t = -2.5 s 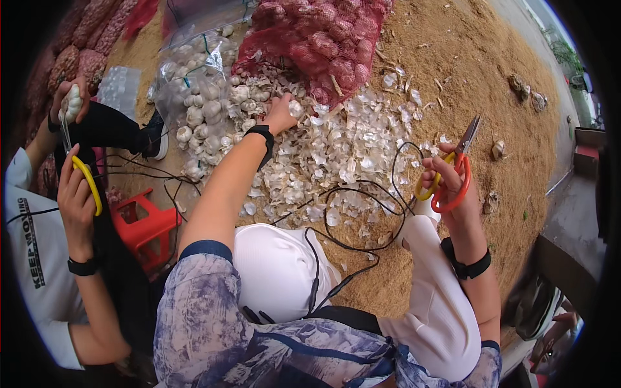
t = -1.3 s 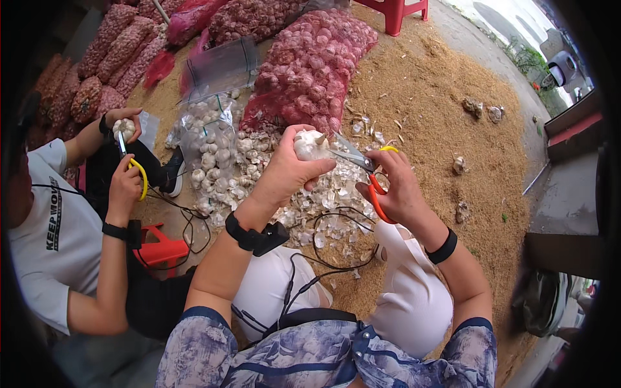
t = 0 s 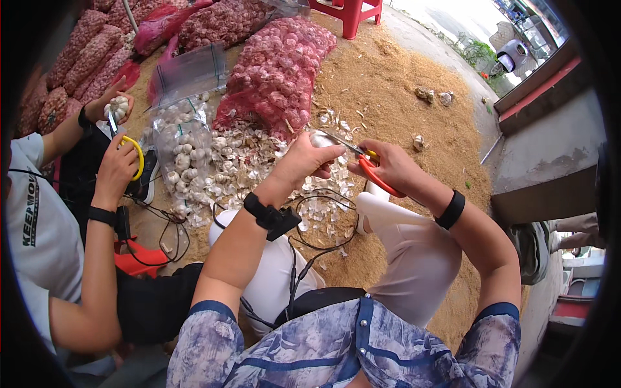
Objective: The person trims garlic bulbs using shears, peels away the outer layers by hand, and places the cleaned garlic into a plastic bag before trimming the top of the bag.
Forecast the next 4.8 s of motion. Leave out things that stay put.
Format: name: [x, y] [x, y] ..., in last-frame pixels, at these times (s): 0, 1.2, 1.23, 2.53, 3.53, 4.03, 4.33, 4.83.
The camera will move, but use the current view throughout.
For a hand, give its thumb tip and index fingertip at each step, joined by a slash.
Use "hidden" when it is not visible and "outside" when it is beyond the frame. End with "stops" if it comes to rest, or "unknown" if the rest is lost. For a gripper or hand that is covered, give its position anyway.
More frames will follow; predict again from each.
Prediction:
shears with orange and yellow handles: [365, 158] [331, 126] [331, 128] [350, 133] [350, 135] [347, 140] stops
large white garlic bulb: [321, 142] [316, 135] [316, 136] [327, 138] [328, 140] [332, 147] stops
left hand: [343, 146]/[330, 143] [306, 128]/[315, 128] [306, 127]/[315, 128] [315, 137]/[315, 136] [318, 139]/[315, 137] [323, 145]/[323, 138] [322, 150]/[326, 141] [322, 151]/[324, 145]
right hand: [349, 168]/[362, 153] [317, 152]/[323, 128] [316, 153]/[323, 128] [335, 141]/[338, 127] [334, 144]/[338, 132] [332, 154]/[336, 138] [333, 155]/[340, 141] [334, 155]/[341, 141]

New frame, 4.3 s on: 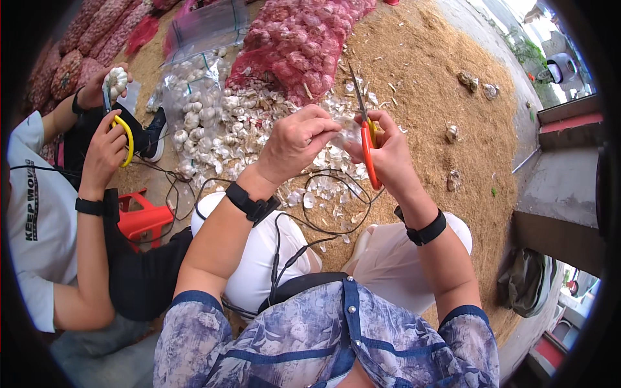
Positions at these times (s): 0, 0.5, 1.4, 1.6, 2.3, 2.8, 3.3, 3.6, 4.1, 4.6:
shears with orange and yellow handles: [366, 126] [365, 129] [368, 122] [367, 124] [372, 123] [378, 123] [361, 129] [357, 134] [361, 129] [360, 138]
left hand: [332, 135]/[337, 126] [332, 137]/[335, 130] [338, 119]/[333, 112] [324, 107]/[327, 109] [334, 130]/[327, 123] [309, 117]/[302, 114] [350, 130]/[339, 115] [337, 120]/[333, 122] [336, 117]/[333, 115] [316, 106]/[313, 106]
right hand: [344, 143]/[357, 125] [345, 143]/[359, 125] [348, 136]/[358, 112] [346, 141]/[356, 109] [353, 138]/[360, 111] [362, 141]/[361, 107] [342, 145]/[357, 113] [336, 149]/[354, 114] [339, 148]/[357, 110] [342, 157]/[354, 120]

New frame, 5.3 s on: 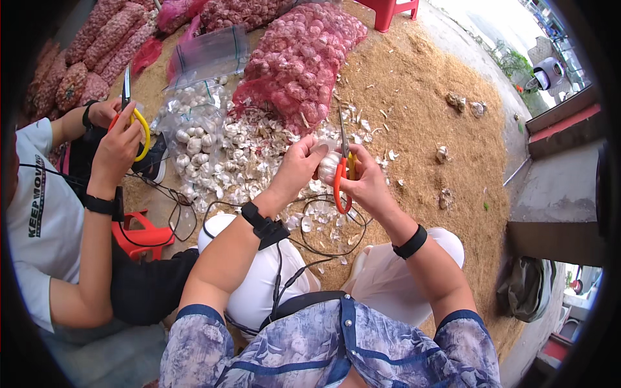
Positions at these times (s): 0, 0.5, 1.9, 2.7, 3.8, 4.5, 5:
shears with orange and yellow handles: [344, 162] [365, 151] [368, 161] [344, 162] [339, 165] [360, 150] [369, 144]
large white garlic bulb: [331, 168] [338, 150] [357, 152] [325, 157] [300, 138] [306, 139] [319, 156]
left hand: [328, 146]/[331, 149] [344, 159]/[332, 137] [346, 161]/[351, 163] [335, 151]/[339, 159] [276, 115]/[314, 130] [290, 117]/[319, 135] [315, 133]/[327, 156]
right hand: [328, 177]/[339, 151] [349, 155]/[352, 144] [372, 138]/[351, 152] [336, 175]/[344, 152] [323, 182]/[339, 156] [340, 158]/[348, 148] [351, 154]/[360, 135]

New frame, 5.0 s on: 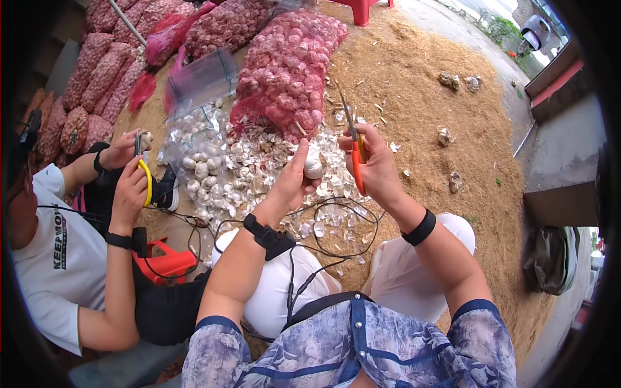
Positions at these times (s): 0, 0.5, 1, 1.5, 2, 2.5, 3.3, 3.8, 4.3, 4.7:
shears with orange and yellow handles: [355, 143] [347, 147] [351, 145] [350, 143] [348, 143] [360, 140] [368, 158] [372, 163] [382, 167] [400, 185]
large white garlic bulb: [312, 163] [318, 168] [315, 166] [314, 166] [319, 168] [304, 155] [198, 178] hidden hidden hidden
small white garlic bulb: hidden hidden hidden hidden hidden hidden hidden hidden [266, 191] [284, 157]
left hand: [304, 141]/[320, 161] [308, 141]/[326, 169] [305, 140]/[323, 166] [306, 141]/[322, 165] [317, 145]/[327, 160] [297, 136]/[312, 139] [194, 185]/[201, 186] [247, 194]/[238, 182] [265, 196]/[260, 190] [291, 164]/[287, 155]
right hand: [340, 156]/[345, 135] [335, 162]/[340, 139] [339, 158]/[342, 140] [340, 158]/[343, 137] [337, 156]/[343, 139] [341, 153]/[350, 136] [357, 162]/[359, 152] [362, 164]/[364, 158] [369, 168]/[372, 163] [385, 187]/[388, 176]

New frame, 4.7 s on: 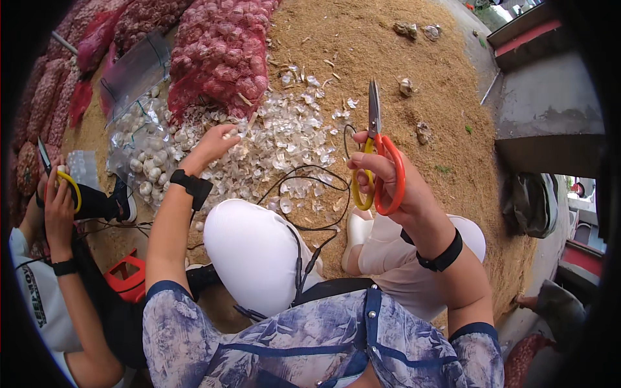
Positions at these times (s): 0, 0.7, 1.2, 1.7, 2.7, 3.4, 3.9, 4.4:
shears with orange and yellow handles: [375, 150] [455, 109] [423, 112] [446, 121] [419, 134] [412, 143] [412, 146] [467, 136]
small white garlic bulb: [231, 135] [404, 101] [399, 117] [412, 121] [387, 127] [369, 106] [370, 102] [396, 101]
left hand: [239, 141]/[234, 132] [405, 100]/[404, 86] [394, 101]/[392, 100] [412, 118]/[403, 101] [395, 114]/[397, 113] [387, 117]/[382, 115] [384, 108]/[381, 102] [389, 72]/[412, 103]
right hand: [357, 157]/[356, 140] [431, 108]/[439, 93] [397, 122]/[409, 103] [420, 129]/[433, 108] [404, 144]/[415, 119] [397, 160]/[411, 137] [397, 154]/[408, 137] [454, 135]/[443, 125]

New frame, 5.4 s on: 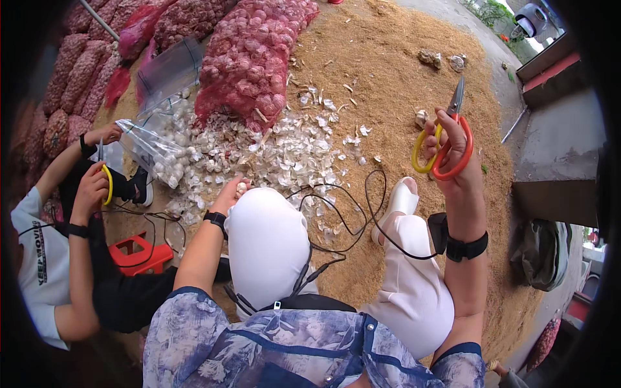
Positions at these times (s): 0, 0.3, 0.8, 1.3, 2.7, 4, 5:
shears with orange and yellow handles: [448, 128] [437, 139] [420, 132] [420, 134] [421, 135] [424, 144] [432, 138]
small white garlic bulb: [241, 188] [226, 173] [204, 179] [178, 155] [144, 151] hidden hidden
left hand: [241, 175]/[243, 179] [227, 163]/[231, 168] [199, 169]/[205, 173] [171, 143]/[175, 144] [140, 148]/[145, 144] [245, 149]/[244, 138] [139, 126]/[150, 134]
right hand: [445, 112]/[440, 112] [434, 121]/[430, 126] [417, 113]/[414, 118] [415, 112]/[412, 118] [421, 119]/[416, 121] [420, 126]/[416, 128] [431, 118]/[426, 120]

